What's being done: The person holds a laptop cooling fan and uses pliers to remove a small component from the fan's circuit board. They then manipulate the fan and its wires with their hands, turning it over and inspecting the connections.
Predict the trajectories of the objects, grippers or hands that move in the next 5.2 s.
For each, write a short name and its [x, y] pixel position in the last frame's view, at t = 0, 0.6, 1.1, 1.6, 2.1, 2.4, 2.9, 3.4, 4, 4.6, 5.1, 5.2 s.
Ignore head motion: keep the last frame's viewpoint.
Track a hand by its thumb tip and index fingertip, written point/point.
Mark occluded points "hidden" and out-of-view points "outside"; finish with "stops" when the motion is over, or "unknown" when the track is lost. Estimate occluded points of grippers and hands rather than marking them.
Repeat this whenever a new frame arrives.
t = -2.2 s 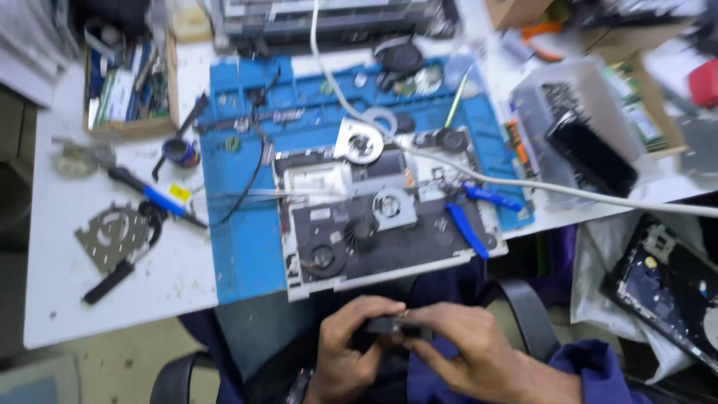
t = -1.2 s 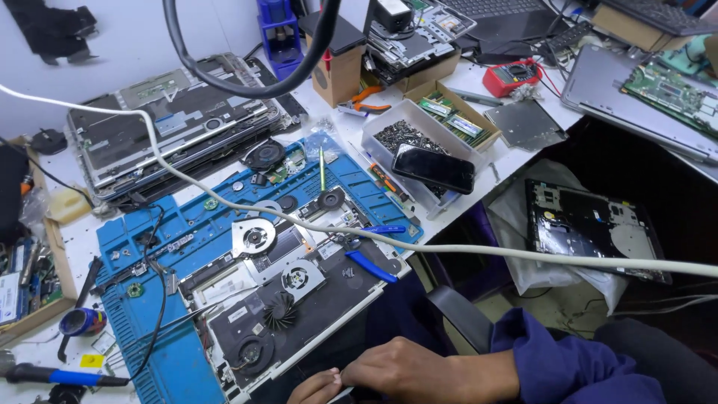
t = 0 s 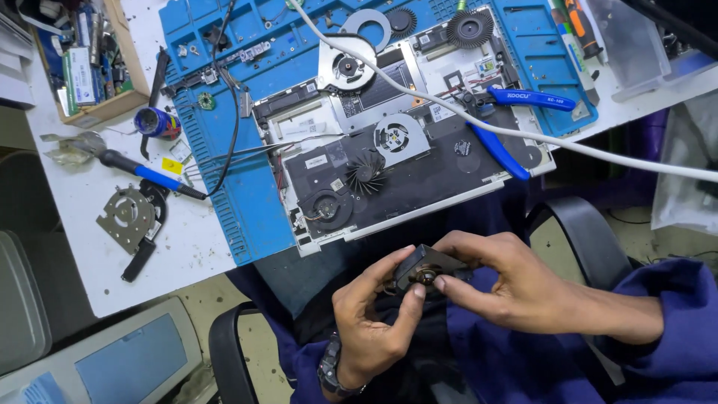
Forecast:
left hand: [419, 286]/[411, 250] [416, 280]/[411, 250] [415, 281]/[411, 263] [418, 282]/[412, 266] [415, 277]/[411, 253] [417, 277]/[414, 251] [422, 279]/[414, 265] [416, 280]/[408, 243] [419, 282]/[413, 249] [419, 280]/[414, 249] [421, 278]/[415, 262] [423, 275]/[415, 262]

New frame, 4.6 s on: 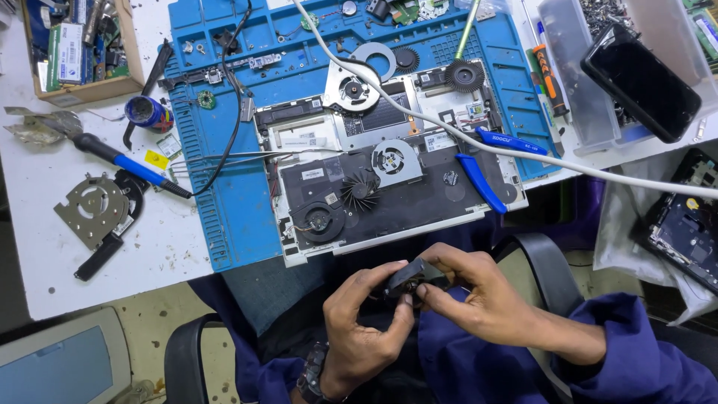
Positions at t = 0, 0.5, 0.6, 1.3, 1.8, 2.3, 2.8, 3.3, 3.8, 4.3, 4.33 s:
black and silver laptop cooling fan: [413, 279] [411, 281] [413, 281] [415, 275] [432, 291] [433, 305] [424, 293] [421, 292] [422, 294] stops
left hand: [407, 295]/[406, 264] [409, 293]/[405, 277] [410, 291]/[406, 277] [409, 293]/[402, 254] [408, 305]/[370, 253] [402, 310]/[403, 300] [411, 338]/[396, 294] [395, 311]/[390, 299] [395, 319]/[391, 312] [396, 313]/[392, 305] [393, 311]/[391, 304]
right hand: [417, 288]/[410, 279] [416, 292]/[411, 283] [414, 291]/[412, 284] [416, 286]/[414, 272] [446, 289]/[423, 276] [427, 315]/[417, 287] [423, 333]/[399, 293] [426, 330]/[396, 297] [429, 334]/[400, 299] [433, 326]/[397, 294] [434, 324]/[396, 294]

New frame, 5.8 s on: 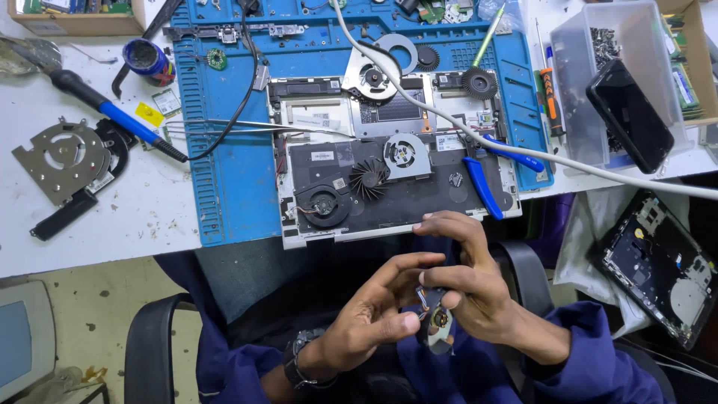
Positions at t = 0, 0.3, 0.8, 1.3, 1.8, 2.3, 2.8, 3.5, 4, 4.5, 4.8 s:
black and silver laptop cooling fan: [438, 320] [427, 313] [408, 276] [409, 278] [412, 280] [406, 277] [410, 280] [408, 279] [406, 276] [409, 278] [412, 285]
left hand: [415, 319]/[440, 258] [414, 313]/[437, 258] [419, 301]/[420, 253] [413, 298]/[417, 251] [428, 310]/[424, 252] [425, 301]/[415, 245] [426, 305]/[419, 248] [424, 300]/[416, 247] [424, 296]/[415, 246] [420, 299]/[419, 248] [414, 288]/[423, 257]
right hand: [454, 303]/[421, 281] [432, 286]/[416, 269] [429, 299]/[426, 290] [425, 298]/[421, 288] [428, 302]/[424, 286] [434, 290]/[426, 285] [438, 283]/[429, 289] [431, 292]/[427, 285] [427, 288]/[444, 284] [428, 284]/[424, 282] [430, 288]/[426, 286]

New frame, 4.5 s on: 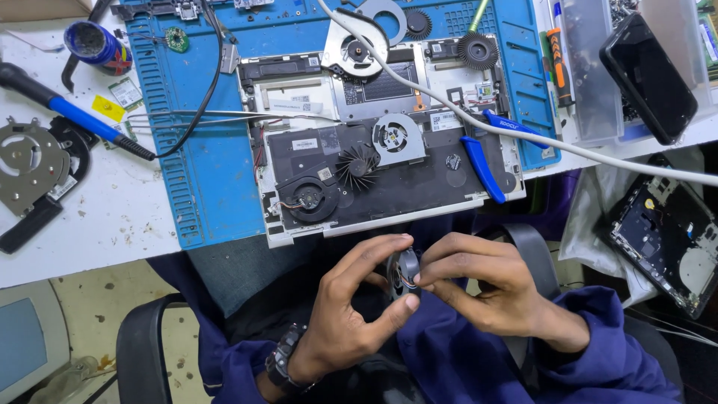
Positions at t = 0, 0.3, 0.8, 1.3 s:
black and silver laptop cooling fan: [403, 277] [407, 285] [395, 286] [390, 287]
left hand: [415, 299]/[412, 244] [408, 289]/[418, 253] [402, 293]/[414, 261] [398, 287]/[406, 267]

